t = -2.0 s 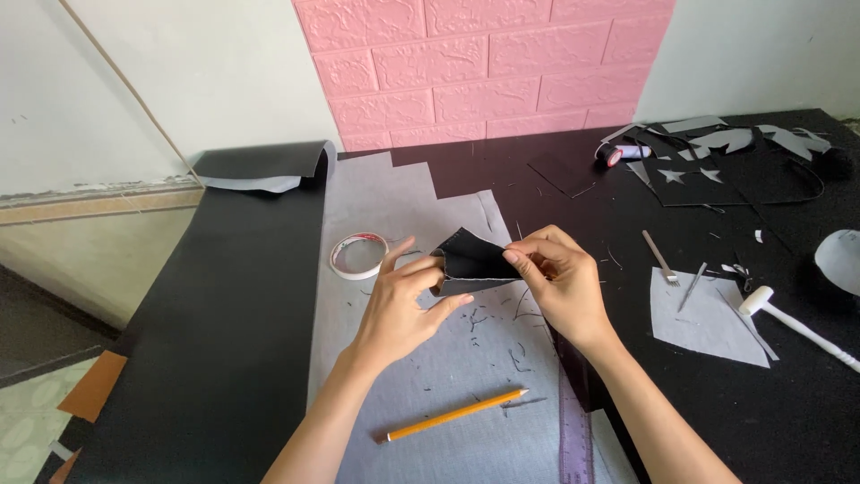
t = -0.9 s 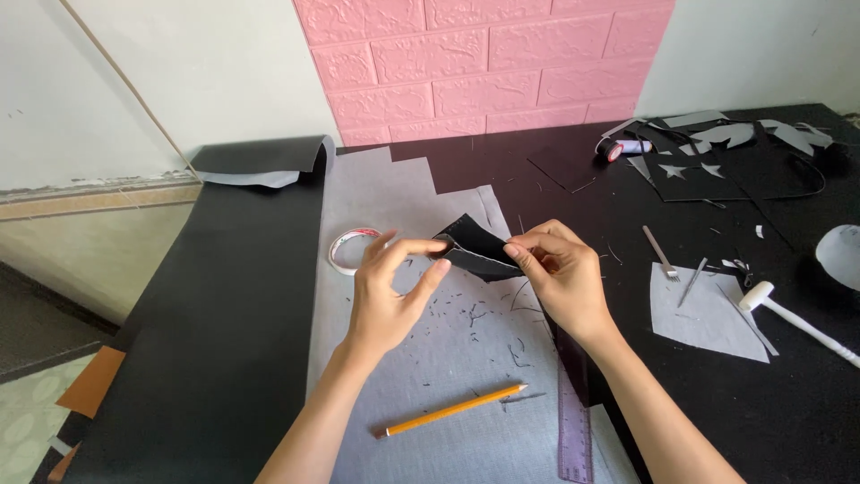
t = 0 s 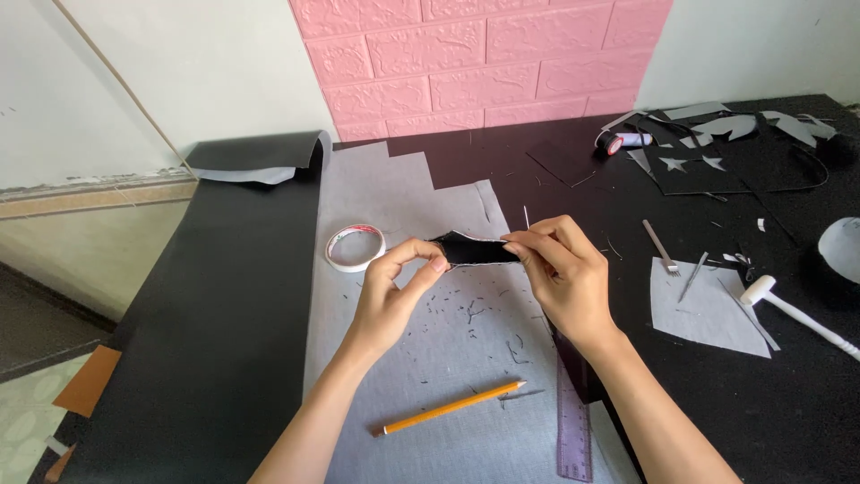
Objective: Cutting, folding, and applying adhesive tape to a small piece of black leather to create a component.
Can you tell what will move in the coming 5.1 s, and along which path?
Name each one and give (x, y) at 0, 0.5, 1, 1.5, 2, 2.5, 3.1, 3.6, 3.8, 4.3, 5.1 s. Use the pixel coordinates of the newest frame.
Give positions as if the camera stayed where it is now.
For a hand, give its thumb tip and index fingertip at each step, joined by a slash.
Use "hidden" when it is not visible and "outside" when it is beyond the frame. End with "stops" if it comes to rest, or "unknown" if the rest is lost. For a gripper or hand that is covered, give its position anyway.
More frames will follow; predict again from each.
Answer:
small black leather pouch: (476, 250) (476, 252) (472, 264) (464, 277) (463, 280) (463, 273) (472, 267) (462, 275) (460, 284) (448, 279) (445, 277)
sewing needle with black thread: (527, 219) (524, 221) hidden hidden hidden hidden hidden hidden hidden (514, 272) (505, 326)
left hand: (443, 262)/(448, 269) (405, 236)/(414, 241) (447, 264)/(441, 244) (453, 263)/(444, 260) (457, 261)/(452, 258) (439, 254)/(456, 254) (451, 276)/(457, 267) (439, 254)/(444, 257) (435, 249)/(440, 250) (402, 237)/(414, 240) (410, 238)/(414, 242)
right hand: (511, 236)/(508, 235) (511, 241)/(511, 243) (507, 245)/(498, 251) (492, 258)/(485, 266) (490, 261)/(483, 269) (494, 255)/(487, 257) (498, 250)/(492, 249) (489, 259)/(481, 260) (486, 261)/(479, 265) (520, 254)/(509, 250) (484, 255)/(481, 239)

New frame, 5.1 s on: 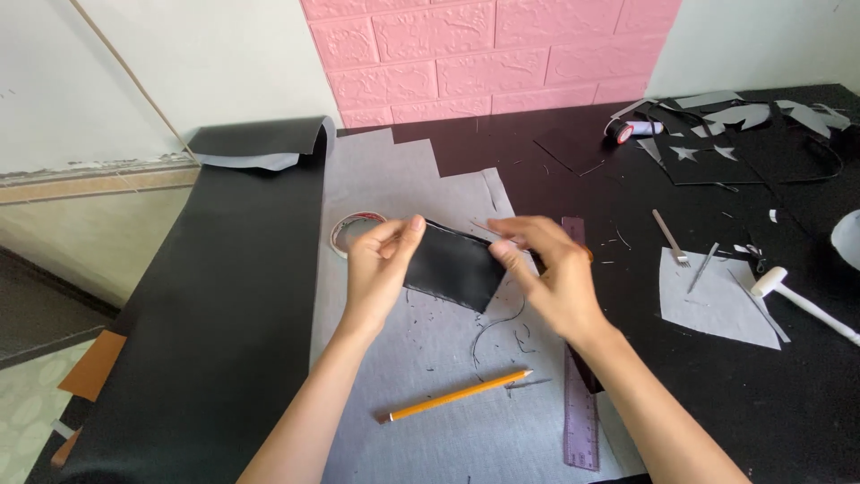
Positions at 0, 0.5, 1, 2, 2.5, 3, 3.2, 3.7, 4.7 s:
small black leather pouch: (451, 266) (476, 267) (479, 261) (468, 250) (471, 244) (484, 256) (483, 255) (471, 237) (468, 212)
left hand: (416, 227)/(420, 231) (446, 223)/(457, 223) (448, 238)/(458, 225) (422, 226)/(430, 223) (426, 224)/(434, 220) (433, 232)/(447, 214) (449, 245)/(451, 209) (486, 273)/(462, 213) (434, 240)/(424, 208)
right hand: (492, 244)/(489, 228) (489, 245)/(486, 227) (499, 243)/(497, 241) (495, 250)/(502, 232) (496, 249)/(504, 239) (515, 233)/(525, 209) (508, 232)/(544, 222) (477, 255)/(482, 231) (510, 227)/(504, 228)

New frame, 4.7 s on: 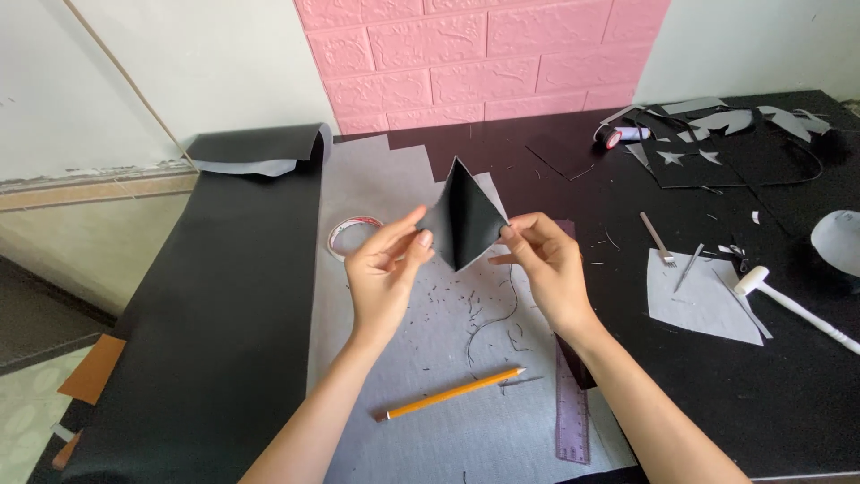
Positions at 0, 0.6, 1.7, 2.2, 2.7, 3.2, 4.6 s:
small black leather pouch: (461, 215) (466, 282) (455, 251) (456, 267) (423, 236) (436, 246) (453, 244)
left hand: (428, 242)/(419, 212) (462, 255)/(461, 241) (447, 238)/(445, 224) (447, 264)/(448, 250) (408, 227)/(409, 213) (426, 241)/(419, 214) (436, 249)/(428, 242)
right hand: (501, 230)/(496, 230) (481, 241)/(471, 247) (498, 240)/(494, 244) (491, 247)/(490, 242) (473, 253)/(472, 246) (478, 247)/(473, 248) (490, 249)/(486, 252)

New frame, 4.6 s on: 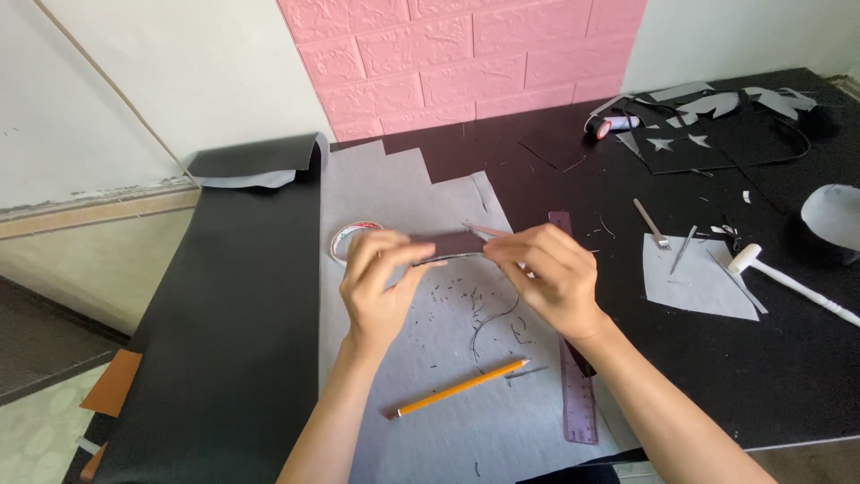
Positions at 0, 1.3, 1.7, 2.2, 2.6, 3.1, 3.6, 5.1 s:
small black leather pouch: (451, 246) (429, 274) (420, 269) (418, 270) (425, 276) (425, 252) (449, 285) (437, 305)
sewing needle with black thread: (511, 309) (511, 309) (511, 309) (511, 309) (501, 284) (488, 216) (520, 195) (510, 219)
left hand: (436, 252)/(427, 246) (431, 237)/(428, 250) (402, 233)/(380, 248) (397, 225)/(389, 242) (412, 235)/(405, 257) (426, 260)/(439, 244) (455, 268)/(461, 262) (458, 288)/(444, 260)
right hand: (488, 249)/(484, 252) (530, 322)/(518, 308) (529, 352)/(518, 342) (509, 260)/(509, 253) (515, 259)/(518, 253) (510, 218)/(512, 217) (522, 210)/(520, 212) (504, 229)/(502, 234)

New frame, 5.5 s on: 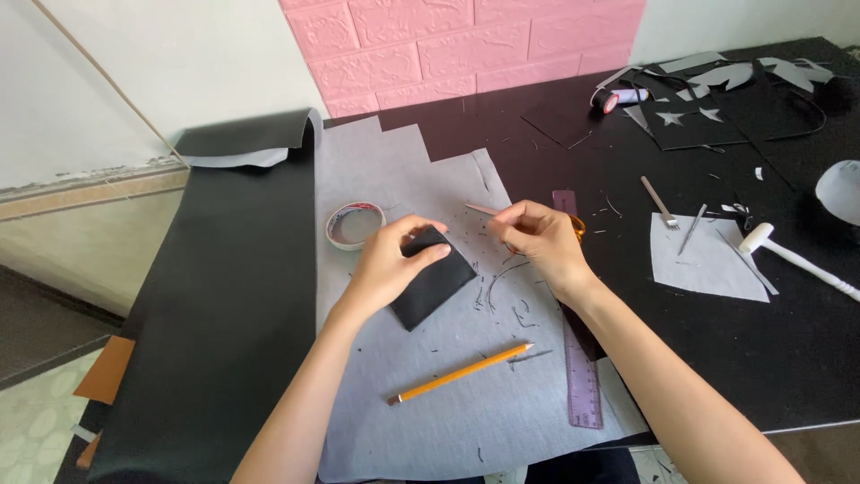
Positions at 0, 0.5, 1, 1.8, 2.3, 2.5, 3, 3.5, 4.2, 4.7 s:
small black leather pouch: (430, 280) (419, 270) (412, 271) (423, 295) (425, 297) (424, 296) (425, 297) (429, 301) stops
sewing needle with black thread: (492, 225) (471, 242) (463, 263) (464, 263) (466, 263) (463, 261) stops
left hand: (449, 249)/(442, 229) (426, 233)/(424, 225) (434, 243)/(417, 219) (456, 259)/(450, 248) (460, 260)/(456, 250) stops
right hand: (489, 232)/(489, 225) (474, 250)/(471, 228) (467, 268)/(461, 257) (466, 274)/(461, 263) (469, 274)/(463, 262) (472, 272)/(463, 263) (465, 255)/(459, 256) stops

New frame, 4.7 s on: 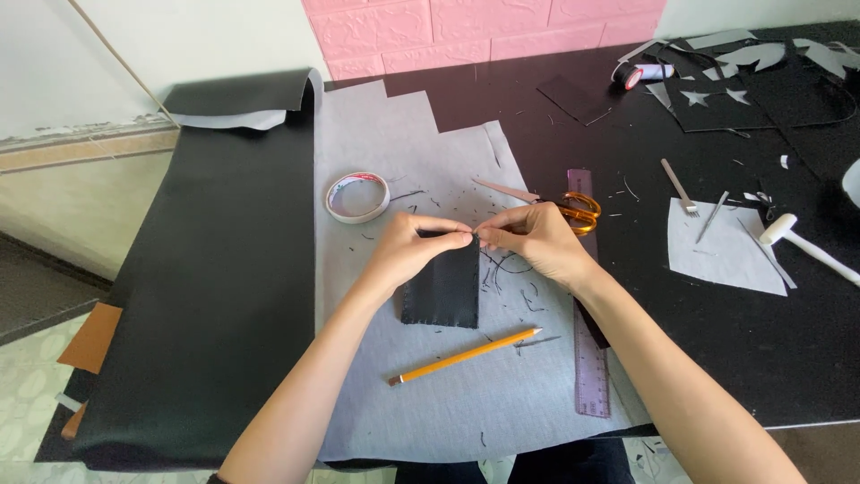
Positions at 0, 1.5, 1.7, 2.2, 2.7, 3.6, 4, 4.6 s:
small black leather pouch: (441, 278) (445, 279) (446, 271) (454, 266) (453, 272) stops
sewing needle with black thread: (476, 233) (478, 233) (477, 221) (480, 215) (489, 211) (473, 220) stops
left hand: (474, 236)/(472, 226) (474, 238)/(473, 226) (471, 228)/(472, 214) (475, 219)/(475, 206) (473, 220)/(471, 210) (462, 222)/(470, 219) (462, 219)/(470, 220) (469, 216)/(470, 215)
right hand: (474, 235)/(474, 231) (472, 237)/(469, 231) (479, 224)/(474, 218) (483, 221)/(473, 216) (516, 201)/(498, 208) (484, 219)/(478, 222) stops

